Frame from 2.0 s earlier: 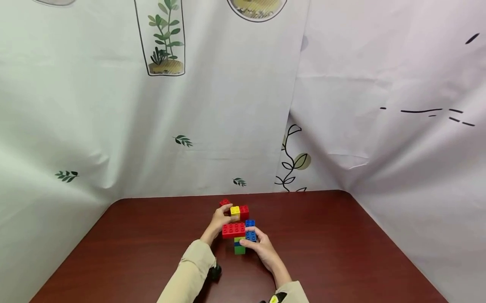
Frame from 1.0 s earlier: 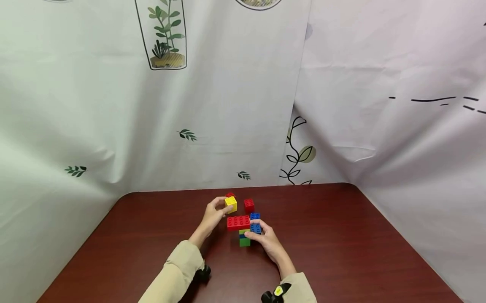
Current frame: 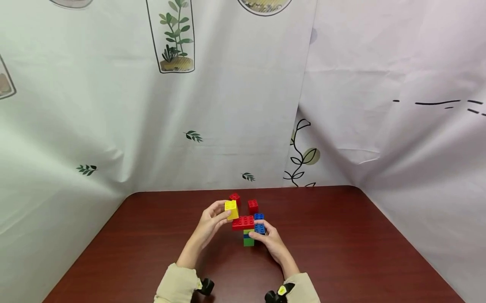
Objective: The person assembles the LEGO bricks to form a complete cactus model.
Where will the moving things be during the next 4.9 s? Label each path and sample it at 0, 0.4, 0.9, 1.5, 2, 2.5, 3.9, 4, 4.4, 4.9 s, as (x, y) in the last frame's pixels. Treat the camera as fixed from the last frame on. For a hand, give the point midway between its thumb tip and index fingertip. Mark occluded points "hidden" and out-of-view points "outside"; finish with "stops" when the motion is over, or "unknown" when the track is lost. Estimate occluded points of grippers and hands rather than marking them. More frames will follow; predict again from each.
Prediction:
left hand: (225, 209) (228, 214) (228, 215) stops

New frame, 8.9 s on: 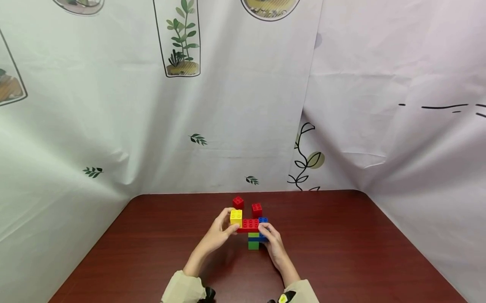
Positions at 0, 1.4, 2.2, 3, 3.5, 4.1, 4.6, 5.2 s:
yellow square brick: (236, 218) (225, 216) (221, 216) stops
multicolored LEGO cactus assembly: (253, 233) (242, 233) (238, 233) stops
left hand: (236, 221) (224, 219) (220, 220) stops

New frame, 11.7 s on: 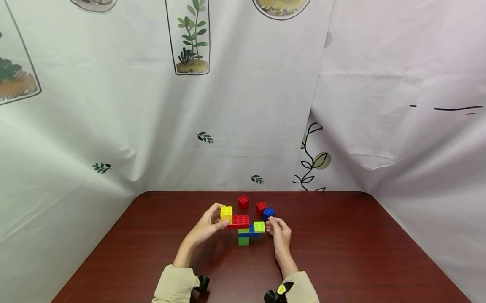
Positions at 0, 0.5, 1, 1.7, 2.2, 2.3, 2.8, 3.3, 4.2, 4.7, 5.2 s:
right hand: (267, 220) (270, 218) (269, 214) (268, 214) (266, 216) (266, 216) (267, 217) (268, 217) (271, 208) (265, 212) (261, 215)

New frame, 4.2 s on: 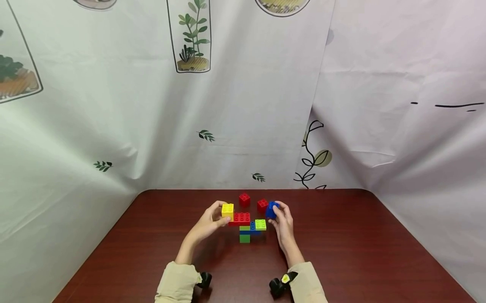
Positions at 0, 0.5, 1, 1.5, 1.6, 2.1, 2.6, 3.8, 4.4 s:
blue square brick: (272, 210) (269, 212) (266, 215) stops
right hand: (273, 206) (267, 210) (263, 213) (260, 216) (260, 216) (260, 215) (262, 217) (267, 214) (273, 211)

